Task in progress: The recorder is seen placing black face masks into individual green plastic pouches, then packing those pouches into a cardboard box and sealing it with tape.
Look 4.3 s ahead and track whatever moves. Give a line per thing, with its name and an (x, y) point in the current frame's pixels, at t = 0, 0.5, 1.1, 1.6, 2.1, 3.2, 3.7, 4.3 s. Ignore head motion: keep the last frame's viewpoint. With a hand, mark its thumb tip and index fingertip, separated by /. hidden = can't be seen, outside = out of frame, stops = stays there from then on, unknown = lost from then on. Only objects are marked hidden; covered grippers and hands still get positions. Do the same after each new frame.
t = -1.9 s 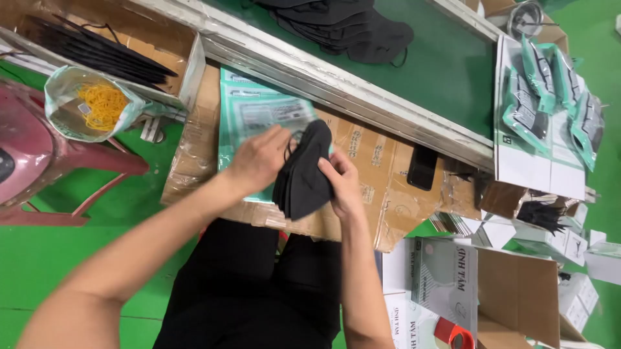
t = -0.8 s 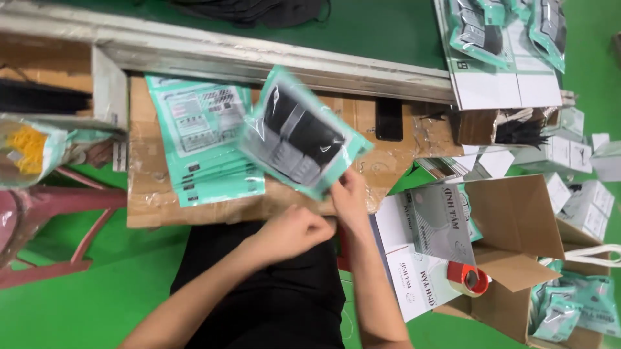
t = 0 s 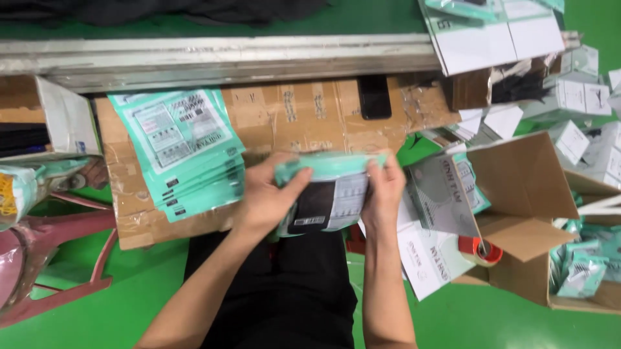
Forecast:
stack of black face masks: (315, 202) (345, 160) stops
green plastic pouch: (325, 194) (350, 159) stops
stack of black face masks: hidden (332, 1) (315, 120) (289, 165) (244, 162) (266, 167) (288, 163) (326, 201)
green plastic pouch: (180, 136) (180, 136) (180, 136) (180, 136) (151, 132) (196, 115) (288, 163) (340, 195)
left hand: (306, 168)/(305, 162) (330, 38)/outside (290, 134)/(284, 107) (285, 183)/(259, 135) (169, 174)/(168, 166) (247, 171)/(239, 162) (315, 206)/(317, 194) (305, 160)/(306, 154)
right hand: (371, 161)/(371, 157) (398, 15)/outside (320, 154)/(365, 97) (278, 186)/(303, 132) (257, 148)/(260, 131) (295, 170)/(296, 150) (323, 181)/(330, 162) (391, 162)/(391, 166)

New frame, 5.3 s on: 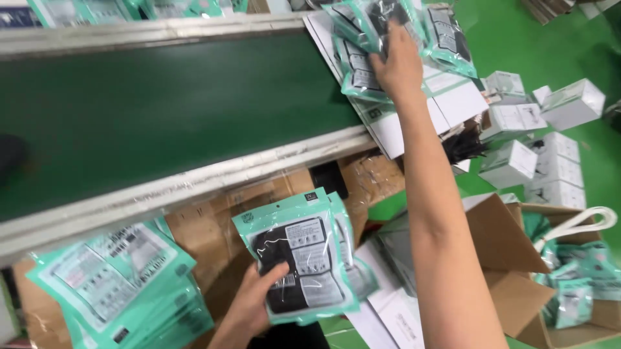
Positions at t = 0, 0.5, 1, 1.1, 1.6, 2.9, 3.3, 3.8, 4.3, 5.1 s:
green plastic pouch: (296, 257) (287, 247) hidden hidden hidden hidden hidden hidden hidden hidden
bunch of filled green pouches: (386, 27) (294, 204) (444, 203) (530, 204) (434, 239) (391, 270) stops
stack of black face masks: hidden hidden hidden hidden outside (245, 252) (247, 245) (243, 221) (166, 283) (216, 210)
green plastic pouch: (112, 276) (112, 276) (112, 276) (112, 276) (112, 276) (112, 276) (112, 276) (28, 273) outside (169, 231)
left hand: (285, 267)/(287, 252) (275, 249)/(265, 216) (316, 298)/(282, 211) (304, 288)/(284, 219) (75, 174)/outside (246, 280)/(209, 218) (248, 263)/(213, 219) (100, 281)/(98, 272) (89, 285)/(86, 286) (211, 272)/(210, 260)
right hand: (378, 53)/(397, 21) (368, 268)/(365, 208) (447, 242)/(460, 218) (542, 242)/(539, 234) (422, 229)/(432, 209) (251, 285)/(267, 204) (235, 274)/(253, 213) (255, 217)/(255, 201) (170, 269)/(177, 259) (239, 257)/(235, 258)

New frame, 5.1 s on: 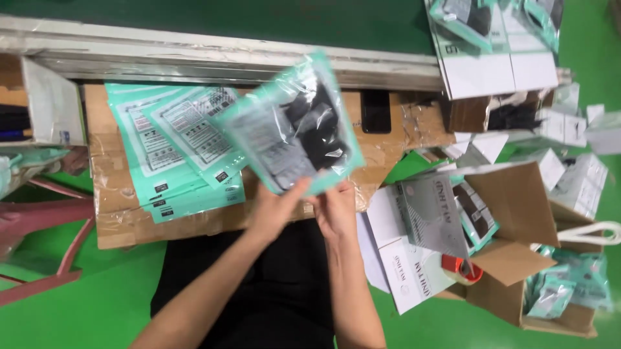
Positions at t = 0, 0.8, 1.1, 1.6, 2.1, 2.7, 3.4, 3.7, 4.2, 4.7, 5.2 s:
stack of black face masks: (315, 126) (328, 202) (328, 203) (330, 135) hidden hidden hidden hidden hidden hidden hidden
green plastic pouch: (291, 126) (352, 194) (350, 192) (351, 113) (326, 43) (304, 104) hidden hidden hidden hidden hidden
bunch of filled green pouches: (471, 17) (471, 17) (471, 17) outside (392, 20) (363, 102) (487, 230) (482, 242) (443, 253) (444, 259) (444, 259)
white printed cardboard box: (480, 218) (480, 218) (480, 218) (480, 218) (480, 218) (480, 218) (433, 221) (418, 222) (447, 269) (424, 261) (411, 249)
left hand: (303, 177)/(300, 168) (318, 163)/(317, 158) (332, 170)/(332, 164) (338, 146)/(339, 132) (321, 71)/(326, 59) (300, 124)/(310, 114) (410, 261)/(425, 197) (421, 262)/(434, 257) (418, 225)/(439, 207) (433, 280)/(455, 263) (429, 280)/(458, 265)
right hand: (318, 175)/(312, 175) (400, 175)/(401, 174) (388, 177)/(389, 179) outside (434, 27)/(445, 2) (411, 96)/(480, 55) (503, 268)/(502, 236) (502, 253)/(504, 246) (430, 276)/(440, 248) (496, 327)/(508, 317) (500, 259)/(491, 257)

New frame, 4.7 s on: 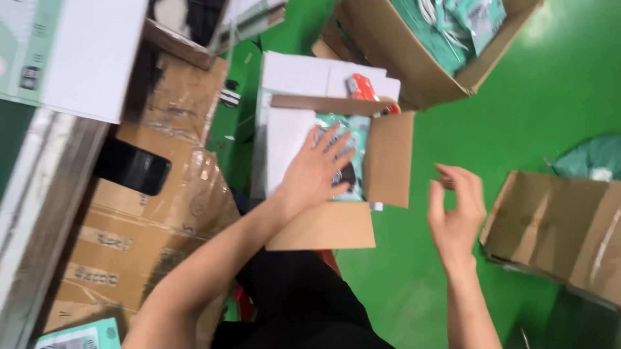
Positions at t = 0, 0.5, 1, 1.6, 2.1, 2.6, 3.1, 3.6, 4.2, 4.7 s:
white printed cardboard box: (335, 165) (316, 168) (299, 162) (314, 149) (292, 155) (296, 157) (280, 150) (280, 150) (294, 163) (280, 136)
red tape dispenser: (371, 94) (371, 94) (371, 94) (371, 94) (371, 94) (399, 97) (350, 141) (316, 154) (323, 140) (356, 151)
left hand: (348, 186)/(355, 147) (347, 189)/(356, 147) (276, 197)/(222, 148) (275, 177)/(257, 145) (264, 170)/(251, 134) (264, 167)/(252, 132) (285, 146)/(269, 131) (213, 135)/(208, 142) (286, 171)/(243, 101) (337, 179)/(337, 147)
right hand: (426, 184)/(429, 165) (389, 96)/(383, 96) (334, 152)/(324, 107) (169, 92)/(168, 88) (312, 161)/(305, 150) (420, 102)/(404, 90) (377, 134)/(367, 135) (337, 142)/(340, 141) (352, 132)/(353, 126) (358, 152)/(373, 143)

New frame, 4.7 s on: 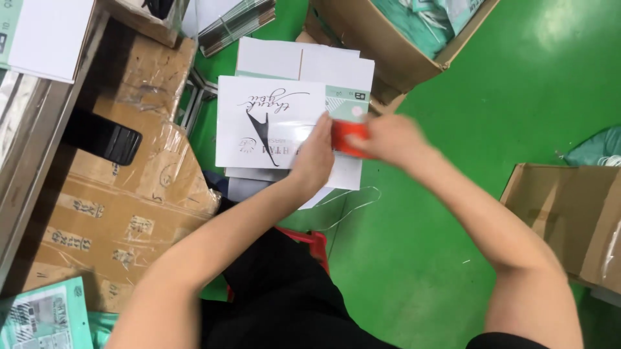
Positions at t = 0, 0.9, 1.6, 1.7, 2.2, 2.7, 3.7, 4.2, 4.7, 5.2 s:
red tape dispenser: (349, 138) (361, 105) (360, 157) (370, 139) (339, 133) (339, 133) (339, 133) (339, 133) (342, 109) (345, 88)
white printed cardboard box: (320, 73) (314, 131) (308, 142) (274, 113) (310, 115) (311, 121) (324, 80) (314, 113) (310, 110) (303, 114)
left hand: (332, 167)/(331, 134) (269, 83)/(256, 57) (266, 123)/(256, 119) (231, 138)/(224, 128) (278, 173)/(280, 164) (259, 63)/(239, 45) (285, 136)/(285, 125) (244, 130)/(242, 87) (238, 129)/(236, 97) (242, 125)/(249, 99)
right hand: (352, 139)/(368, 129) (399, 110)/(383, 100) (389, 152)/(372, 142) (376, 143)/(377, 131) (333, 159)/(331, 124) (357, 143)/(354, 132) (350, 77)/(383, 19) (381, 109)/(400, 73) (363, 98)/(343, 99) (355, 124)/(368, 104)

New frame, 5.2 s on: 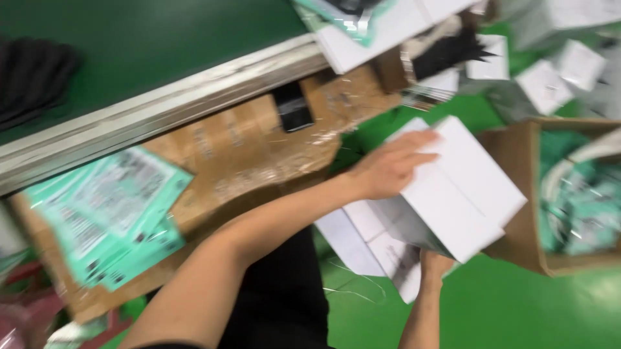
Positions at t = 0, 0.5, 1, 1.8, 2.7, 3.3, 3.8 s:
red tape dispenser: (528, 198) (531, 187) (508, 227) (449, 178) (532, 268) (476, 213) (467, 227)
white printed cardboard box: (456, 189) (448, 171) (440, 193) (430, 185) (443, 184) (433, 173) (486, 153)
left hand: (409, 165)/(435, 154) (401, 155)/(427, 143) (477, 185)/(470, 196) (395, 146)/(381, 141) (392, 185)/(434, 132) (461, 249)/(449, 228) (438, 102)/(449, 86)
right hand: (458, 221)/(475, 214) (584, 202)/(558, 199) (553, 241)/(534, 233) (480, 175)/(478, 184) (559, 272)/(554, 259) (457, 218)/(477, 226) (563, 196)/(539, 175)

